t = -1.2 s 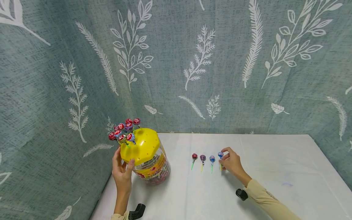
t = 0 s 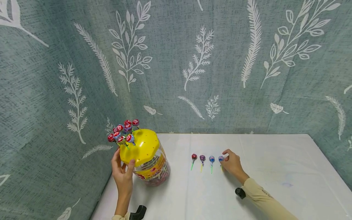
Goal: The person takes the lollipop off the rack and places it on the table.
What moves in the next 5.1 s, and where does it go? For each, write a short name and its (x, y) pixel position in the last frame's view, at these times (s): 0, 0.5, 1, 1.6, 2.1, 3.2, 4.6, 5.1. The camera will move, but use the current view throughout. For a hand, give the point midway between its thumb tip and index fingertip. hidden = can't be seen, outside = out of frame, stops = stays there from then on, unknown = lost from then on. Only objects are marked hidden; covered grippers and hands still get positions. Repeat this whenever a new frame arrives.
blue lollipop with red logo: (130, 139) (130, 139) (130, 139) (130, 139) (130, 139) (130, 139) (136, 131) (155, 129)
right hand: (217, 157) (214, 144) (201, 139) (186, 137) (172, 135) (141, 140) (132, 132) (151, 130)

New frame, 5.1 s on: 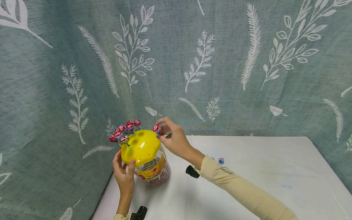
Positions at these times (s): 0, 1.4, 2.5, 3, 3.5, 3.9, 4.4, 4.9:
blue lollipop with red logo: (157, 130) (199, 134) (224, 145) (228, 152) (228, 158) (229, 161) stops
right hand: (153, 130) (192, 135) (217, 146) (222, 152) (222, 158) (223, 161) (223, 162) (224, 159)

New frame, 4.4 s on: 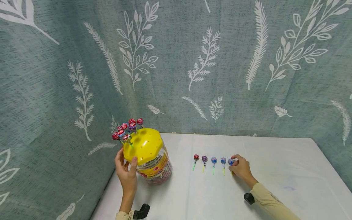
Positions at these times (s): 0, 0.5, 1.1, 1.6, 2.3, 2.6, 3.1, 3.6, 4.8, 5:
purple lollipop with yellow stick: (140, 122) (140, 122) (140, 122) (140, 122) (140, 122) (140, 122) (140, 122) (140, 122) (142, 117) (145, 116)
right hand: (225, 162) (227, 159) (217, 145) (204, 137) (186, 129) (178, 126) (161, 122) (145, 120) (137, 117) (139, 116)

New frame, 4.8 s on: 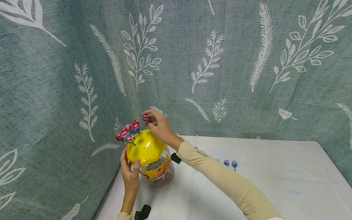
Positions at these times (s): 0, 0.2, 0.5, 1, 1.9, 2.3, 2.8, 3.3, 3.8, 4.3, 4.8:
purple lollipop with yellow stick: (146, 119) (148, 117) (154, 117) (166, 117) (191, 124) (201, 128) (214, 133) (227, 141) (235, 150) (242, 160) (243, 164)
right hand: (140, 118) (143, 117) (148, 117) (160, 118) (185, 124) (195, 128) (207, 134) (220, 141) (228, 150) (235, 159) (237, 164)

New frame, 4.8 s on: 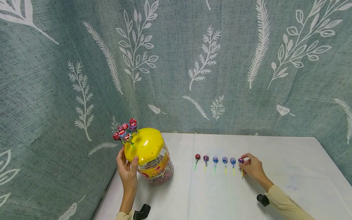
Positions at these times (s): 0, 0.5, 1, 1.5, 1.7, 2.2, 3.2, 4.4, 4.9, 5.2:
purple lollipop with yellow stick: (133, 126) (133, 126) (133, 126) (133, 126) (133, 126) (133, 126) (133, 126) (133, 126) (136, 124) (144, 122)
right hand: (235, 161) (235, 161) (237, 158) (227, 147) (220, 144) (199, 135) (161, 124) (130, 128) (132, 124) (140, 123)

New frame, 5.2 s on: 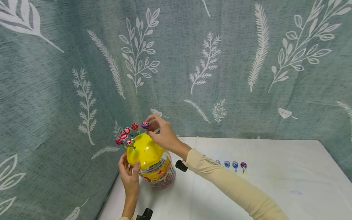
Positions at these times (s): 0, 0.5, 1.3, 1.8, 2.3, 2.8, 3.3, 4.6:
purple lollipop with yellow stick: (146, 126) (163, 125) (188, 129) (202, 132) (220, 137) (236, 142) (243, 150) (254, 167)
right hand: (142, 127) (159, 126) (183, 131) (197, 134) (215, 138) (230, 143) (237, 151) (249, 167)

